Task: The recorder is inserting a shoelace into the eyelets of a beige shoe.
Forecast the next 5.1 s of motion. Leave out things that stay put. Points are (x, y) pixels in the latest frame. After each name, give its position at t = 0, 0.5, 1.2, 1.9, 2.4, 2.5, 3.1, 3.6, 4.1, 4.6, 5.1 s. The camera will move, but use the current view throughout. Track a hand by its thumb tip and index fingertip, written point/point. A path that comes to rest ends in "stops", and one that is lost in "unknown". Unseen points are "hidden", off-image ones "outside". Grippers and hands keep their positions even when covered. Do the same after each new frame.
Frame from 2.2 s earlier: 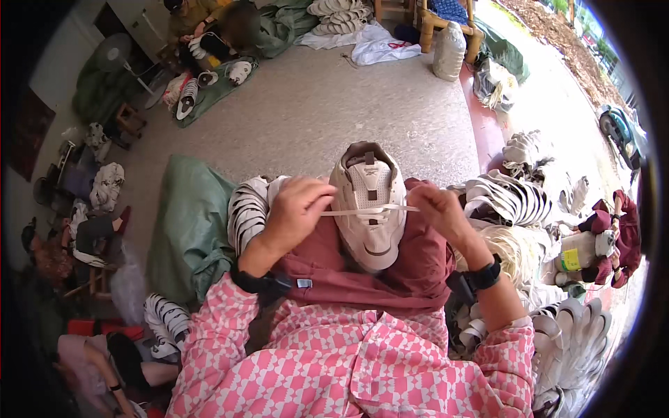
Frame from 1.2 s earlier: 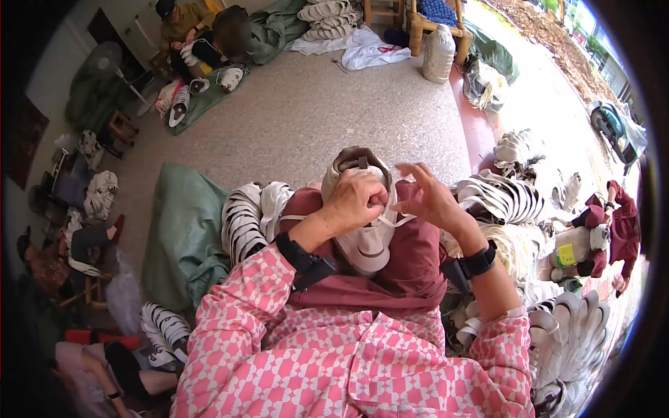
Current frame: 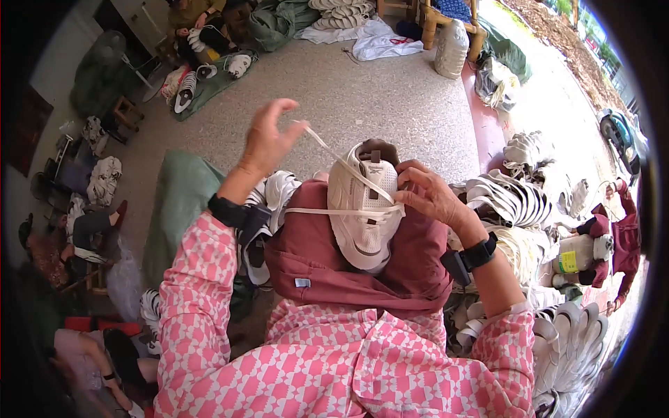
flat cream shoelace: (372, 204) (372, 210) (374, 210) (361, 213) (370, 208) (369, 209) (359, 213) (357, 207) (358, 206) (356, 214) (357, 222)
left hand: (300, 125)/(293, 110) (364, 181)/(365, 156) (374, 187)/(365, 179) (325, 218)/(324, 208) (208, 164)/(210, 149) (183, 169)/(184, 156) (258, 182)/(263, 180) (346, 206)/(340, 209) (349, 205)/(343, 207) (351, 214)/(359, 198) (354, 213)/(349, 198)
right hand: (399, 196)/(400, 189) (411, 183)/(408, 182) (417, 203)/(407, 185) (386, 194)/(389, 188) (490, 190)/(486, 181) (529, 197)/(527, 188) (398, 213)/(392, 204) (360, 212)/(362, 210) (359, 211)/(363, 214) (361, 220)/(365, 218) (370, 209)/(365, 203)

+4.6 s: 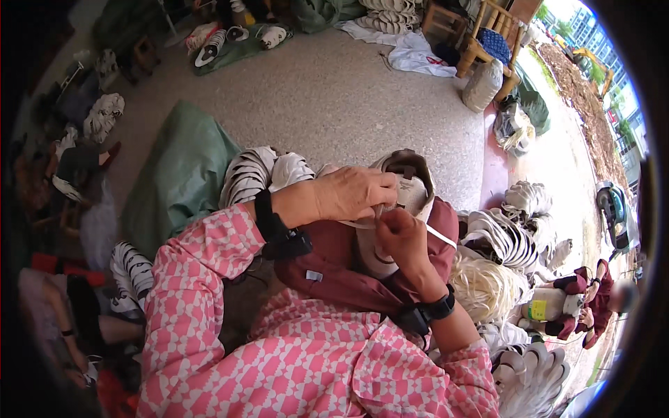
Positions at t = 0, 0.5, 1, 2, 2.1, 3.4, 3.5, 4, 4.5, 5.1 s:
flat cream shoelace: (376, 216) (378, 224) (402, 224) (401, 221) (401, 221) (395, 204) (386, 207) (399, 214) (409, 213) (402, 210)
left hand: (373, 214)/(386, 201) (376, 214)/(377, 199) (378, 224)/(385, 209) (383, 237)/(385, 217) (383, 236)/(383, 218) (396, 161)/(405, 144) (393, 160)/(404, 145) (408, 181)/(414, 163) (463, 386)/(493, 366) (450, 403)/(471, 392)
right hand: (378, 223)/(381, 222) (394, 214)/(391, 208) (471, 175)/(471, 173) (417, 181)/(415, 181) (422, 181)/(419, 181) (427, 155)/(424, 152) (410, 152)/(408, 148) (427, 174)/(423, 165) (468, 244)/(473, 232) (472, 264)/(469, 261)

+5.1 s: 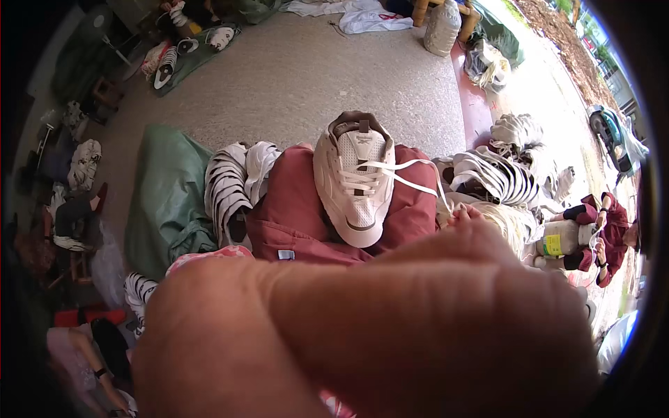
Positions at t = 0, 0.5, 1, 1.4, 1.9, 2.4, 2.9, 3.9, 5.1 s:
flat cream shoelace: (376, 170) (379, 171) (377, 171) (374, 170) (385, 176) (340, 173) (345, 178) (362, 179) (362, 178)
left hand: (430, 384)/(456, 370) (390, 398)/(413, 395) (127, 412)/outside (374, 249)/(383, 235) (389, 232)/(395, 214) (95, 186)/(113, 213) (109, 174)/(121, 156) (345, 164)/(343, 161) (350, 160)/(353, 152)
right hand: (464, 211)/(461, 207) (463, 210)/(458, 213) (467, 205)/(462, 207) (553, 204)/(544, 196) (631, 235)/(634, 215) (402, 200)/(406, 189) (570, 231)/(566, 231) (391, 185)/(392, 187) (381, 174)/(380, 167)

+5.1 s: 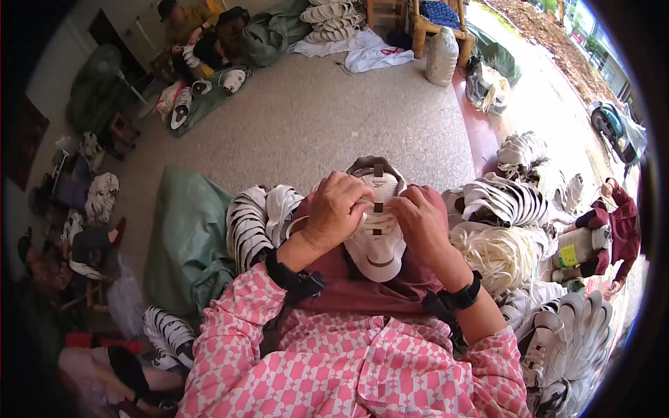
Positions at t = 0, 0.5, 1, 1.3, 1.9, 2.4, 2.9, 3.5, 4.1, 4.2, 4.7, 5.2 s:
flat cream shoelace: (377, 218) (375, 220) (377, 220) (378, 220) (364, 212) (362, 210) (366, 211) (387, 208) (378, 215) (379, 216) (377, 217) (382, 213)
left hand: (365, 202)/(368, 195) (364, 204)/(365, 200) (369, 211)/(369, 204) (370, 210)/(369, 204) (197, 178)/(196, 177) (176, 223)/(176, 221) (341, 217)/(337, 198) (369, 211)/(366, 205) (368, 214)/(366, 207) (368, 213)/(366, 206) (362, 209)/(359, 213) (361, 247)/(360, 243)
right hand: (395, 213)/(393, 207) (396, 211)/(394, 206) (392, 214)/(391, 208) (400, 212)/(395, 207) (503, 167)/(502, 162) (402, 203)/(402, 197) (403, 206)/(397, 201) (511, 187)/(516, 181) (392, 214)/(389, 207) (392, 214)/(389, 209) (391, 210)/(394, 204) (442, 199)/(440, 190)

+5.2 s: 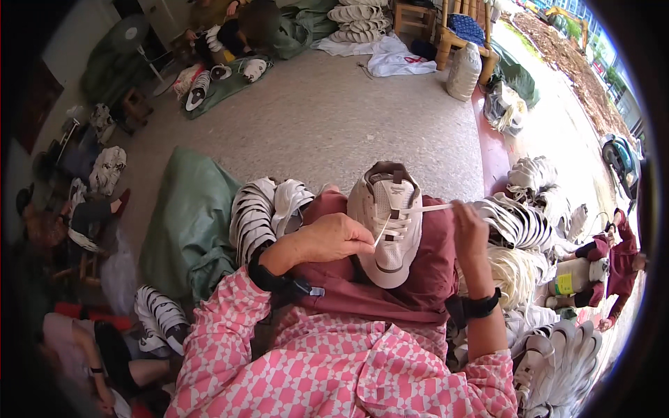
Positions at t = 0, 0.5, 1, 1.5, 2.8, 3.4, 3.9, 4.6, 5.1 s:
left hand: (370, 252)/(369, 247) (318, 206)/(316, 222) (207, 205)/(216, 205) (203, 199)/(212, 197) (369, 202)/(362, 204) (364, 206)/(363, 194) (361, 220)/(365, 199) (369, 217)/(373, 204) (361, 217)/(365, 205)
right hand: (453, 213)/(452, 204) (434, 239)/(431, 229) (488, 209)/(481, 201) (523, 247)/(520, 242) (420, 217)/(416, 220) (420, 200)/(421, 196) (383, 206)/(379, 200) (386, 204)/(385, 204) (380, 215)/(374, 209)

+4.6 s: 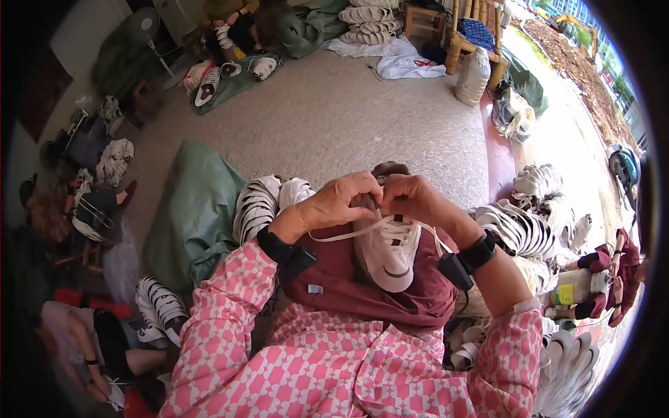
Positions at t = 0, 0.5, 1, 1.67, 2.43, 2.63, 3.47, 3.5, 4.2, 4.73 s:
flat cream shoelace: (392, 225) (388, 226) (407, 218) (405, 219) (408, 217) (406, 221) (406, 224) (406, 224) (371, 202) (390, 216)
left hand: (372, 218)/(377, 204) (364, 217)/(368, 206) (381, 234)/(379, 209) (383, 227)/(377, 212) (386, 212)/(387, 203) (399, 207)/(403, 204) (395, 214)/(397, 207) (395, 214)/(397, 207) (245, 107)/(242, 106) (386, 188)/(381, 185)
right hand: (389, 205)/(388, 205) (383, 216)/(378, 210) (443, 145)/(432, 150) (434, 161)/(421, 156) (490, 164)/(495, 148) (420, 219)/(413, 193) (412, 197)/(407, 194) (411, 196)/(406, 195) (411, 189)/(403, 191) (419, 196)/(414, 189)

